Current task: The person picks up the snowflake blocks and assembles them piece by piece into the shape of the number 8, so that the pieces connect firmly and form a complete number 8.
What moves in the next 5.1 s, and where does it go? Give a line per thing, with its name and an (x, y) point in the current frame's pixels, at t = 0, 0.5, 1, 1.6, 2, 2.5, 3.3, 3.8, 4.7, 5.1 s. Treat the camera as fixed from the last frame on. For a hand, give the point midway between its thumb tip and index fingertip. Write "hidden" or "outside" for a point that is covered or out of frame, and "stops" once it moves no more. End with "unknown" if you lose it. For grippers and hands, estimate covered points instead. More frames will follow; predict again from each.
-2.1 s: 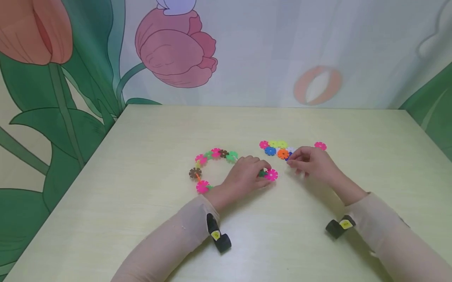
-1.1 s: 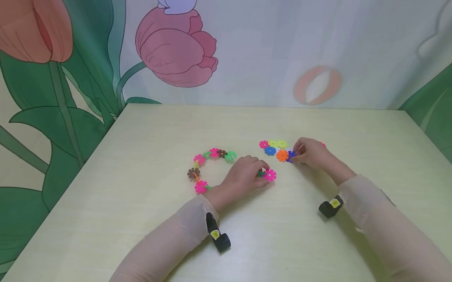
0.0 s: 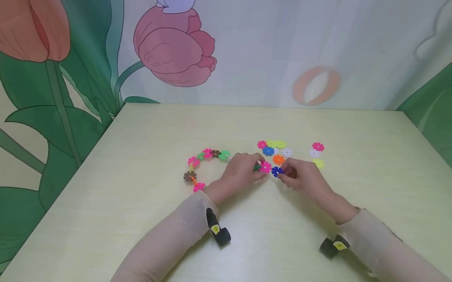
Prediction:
multicolored snowflake block loop assembly: (218, 168) (217, 170) (219, 173) (239, 197) (246, 200) (261, 207) (260, 211) stops
dark blue snowflake block: (277, 172) (272, 171) (272, 166) (275, 161) (273, 157) (266, 154) (257, 156) stops
orange snowflake block: (278, 160) (278, 160) (278, 160) (278, 160) (278, 160) (278, 160) (278, 160) (280, 157) (272, 150) (270, 151)
left hand: (262, 166) (263, 167) (262, 163) (261, 164) (259, 163) (256, 159) stops
right hand: (276, 175) (271, 175) (270, 169) (273, 162) (270, 158) (264, 154) (271, 153) (275, 159) (267, 152) (266, 153)

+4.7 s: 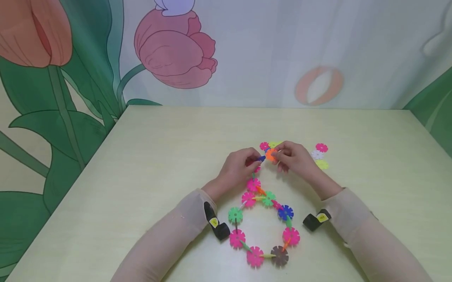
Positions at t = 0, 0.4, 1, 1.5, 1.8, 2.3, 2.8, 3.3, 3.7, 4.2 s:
dark blue snowflake block: (261, 158) (261, 159) (260, 160) (255, 163) stops
orange snowflake block: (271, 155) (270, 157) (267, 159) (262, 158) (261, 159) stops
white snowflake block: hidden hidden hidden hidden hidden (288, 151) (289, 152) (280, 155) (273, 160) (271, 160)
right hand: (269, 154) (268, 155) (266, 158) (263, 158) (273, 151) (284, 151) (286, 150) (278, 156) (271, 162) (270, 163)

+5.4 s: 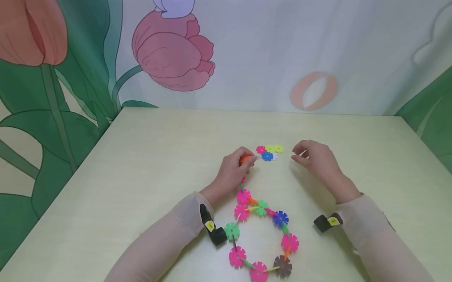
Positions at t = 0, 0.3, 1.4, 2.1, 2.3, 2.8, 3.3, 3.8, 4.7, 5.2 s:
pink snowflake block: (317, 151) (317, 151) (317, 151) (315, 150) (314, 148) (302, 139) (275, 150) (266, 157) (264, 154) (258, 156)
right hand: (288, 154) (304, 155) (312, 150) (312, 150) (311, 147) (298, 139) (272, 147) (263, 153) (263, 152) (272, 149)

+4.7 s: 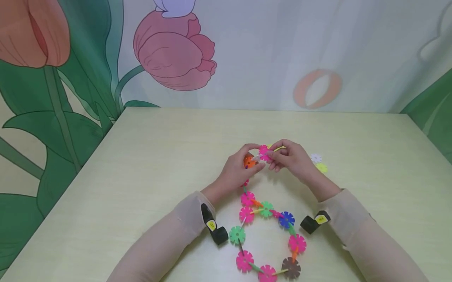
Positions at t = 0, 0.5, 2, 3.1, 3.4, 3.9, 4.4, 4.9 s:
pink snowflake block: (266, 154) (260, 156) (260, 158) (260, 159) stops
yellow snowflake block: (272, 148) (272, 148) (274, 148) (277, 155) (278, 160) (278, 156) (272, 164) (268, 164)
right hand: (265, 152) (274, 149) (268, 148) (273, 152) (275, 153) (276, 154) (271, 163) (268, 165)

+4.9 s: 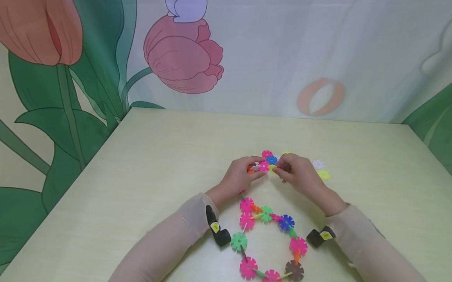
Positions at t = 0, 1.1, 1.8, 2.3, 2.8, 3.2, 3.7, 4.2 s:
orange snowflake block: (251, 170) hidden hidden hidden hidden hidden hidden (240, 182)
pink snowflake block: (263, 166) (252, 164) (246, 159) stops
yellow snowflake block: (273, 168) (264, 166) (256, 158) (256, 158) (258, 160) (260, 161) (259, 161) (255, 162)
left hand: (262, 164) (260, 163) (254, 156) (254, 156) (255, 157) (256, 157) (255, 158) (259, 156)
right hand: (272, 169) (270, 163) (268, 157) (270, 157) (267, 159) (267, 159) (263, 161) (263, 162)

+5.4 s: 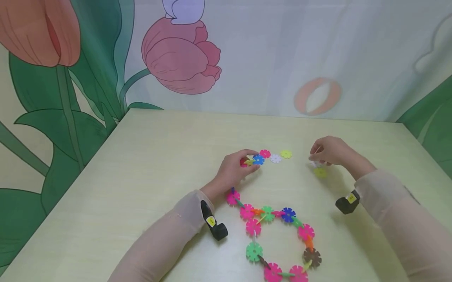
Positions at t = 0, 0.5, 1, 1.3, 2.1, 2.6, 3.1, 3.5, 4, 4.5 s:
dark blue snowflake block: (232, 190) (233, 190) (233, 191) (233, 191) (233, 191) (234, 192) (236, 193) (236, 197) stops
light blue snowflake block: (258, 161) (258, 160) (258, 161) (259, 161) (258, 161) (259, 161) (256, 160) (253, 164) (244, 159) (245, 160)
white snowflake block: (317, 163) (315, 163) (312, 160) (307, 156) (270, 163) (266, 162) (264, 161) (257, 160) stops
right hand: (304, 156) (309, 161) (307, 158) (301, 155) (270, 164) (267, 164) (263, 161) (258, 161) (264, 157) (278, 151)

